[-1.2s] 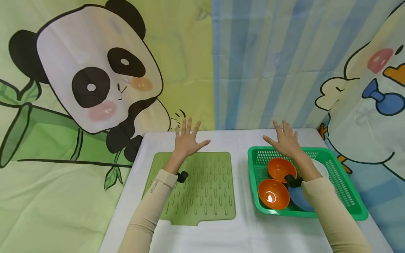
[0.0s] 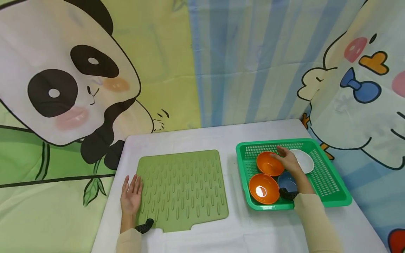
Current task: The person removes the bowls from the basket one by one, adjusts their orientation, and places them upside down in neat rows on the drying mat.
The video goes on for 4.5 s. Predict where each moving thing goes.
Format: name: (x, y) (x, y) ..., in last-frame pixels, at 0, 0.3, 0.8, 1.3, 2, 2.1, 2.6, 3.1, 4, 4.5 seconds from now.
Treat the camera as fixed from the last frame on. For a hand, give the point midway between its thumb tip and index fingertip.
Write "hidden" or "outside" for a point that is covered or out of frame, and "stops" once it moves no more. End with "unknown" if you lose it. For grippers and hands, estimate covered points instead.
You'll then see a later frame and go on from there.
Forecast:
orange bowl: (270, 164) (270, 164) (268, 164) (268, 163) (268, 160) (270, 157) (258, 138) (226, 138) (212, 144) (210, 143)
left hand: (125, 181) (138, 181) (148, 184) (149, 186) (149, 186) (149, 186) (149, 186) (148, 187) (147, 183) (182, 155)
right hand: (273, 150) (267, 157) (264, 160) (264, 160) (265, 156) (265, 153) (254, 133) (225, 134) (212, 141) (213, 139)

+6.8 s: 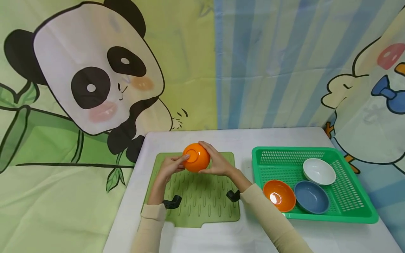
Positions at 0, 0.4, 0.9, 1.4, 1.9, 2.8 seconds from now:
orange bowl: (196, 157) (201, 157) (188, 154) (171, 160) (173, 165) (174, 165)
left hand: (186, 158) (190, 157) (176, 150) (162, 154) (165, 160) (165, 161)
right hand: (197, 157) (202, 158) (189, 155) (172, 160) (174, 165) (175, 164)

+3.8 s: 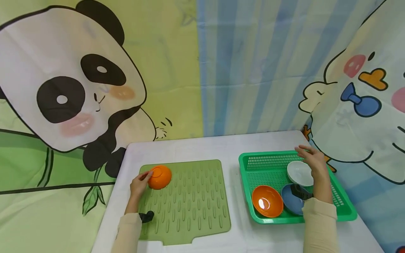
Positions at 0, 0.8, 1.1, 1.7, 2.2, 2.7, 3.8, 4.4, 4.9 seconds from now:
white bowl: (301, 174) (301, 174) (299, 172) (298, 171) (298, 171) (297, 171) (274, 145) (221, 146) (209, 153)
left hand: (147, 173) (147, 173) (147, 173) (147, 172) (147, 173) (148, 173) (150, 160) (206, 158) (204, 158)

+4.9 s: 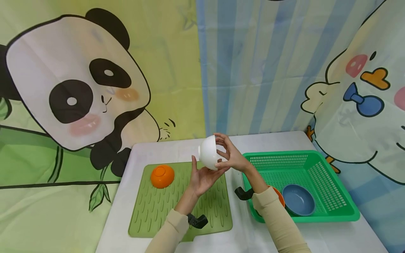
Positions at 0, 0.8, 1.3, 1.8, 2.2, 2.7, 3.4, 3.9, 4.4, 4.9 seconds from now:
white bowl: (209, 153) (207, 155) (205, 151) (205, 157) (206, 162) (207, 162) (198, 167) (199, 171) stops
left hand: (204, 157) (204, 159) (199, 155) (195, 157) (198, 162) (196, 161) (189, 163) (191, 169) stops
right hand: (213, 149) (212, 152) (212, 149) (209, 156) (207, 161) (206, 162) (198, 166) (199, 171) stops

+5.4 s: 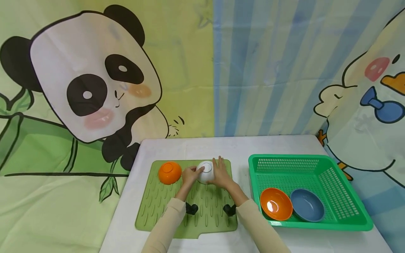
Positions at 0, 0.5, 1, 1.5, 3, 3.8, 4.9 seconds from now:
orange bowl: (276, 204) (276, 204) (276, 204) (274, 202) (277, 195) (267, 165) (226, 163)
left hand: (199, 169) (198, 168) (198, 168) (198, 167) (198, 167) (216, 161) (221, 167)
right hand: (209, 169) (260, 161) (281, 184) (268, 196) (271, 194) (268, 163) (230, 162)

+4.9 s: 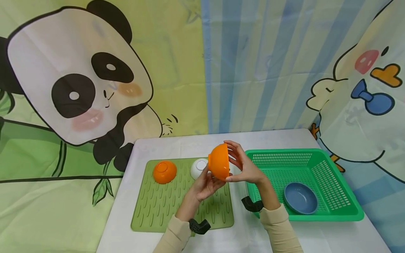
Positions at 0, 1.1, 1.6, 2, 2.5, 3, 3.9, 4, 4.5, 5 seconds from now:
orange bowl: (219, 162) (216, 167) (210, 170) (185, 182) (160, 199) (159, 204) stops
left hand: (215, 165) (204, 164) (199, 168) (175, 179) (150, 198) (150, 204) stops
right hand: (224, 160) (216, 167) (209, 171) (184, 183) (158, 199) (157, 205) (159, 206) (159, 205) (185, 175) (286, 163)

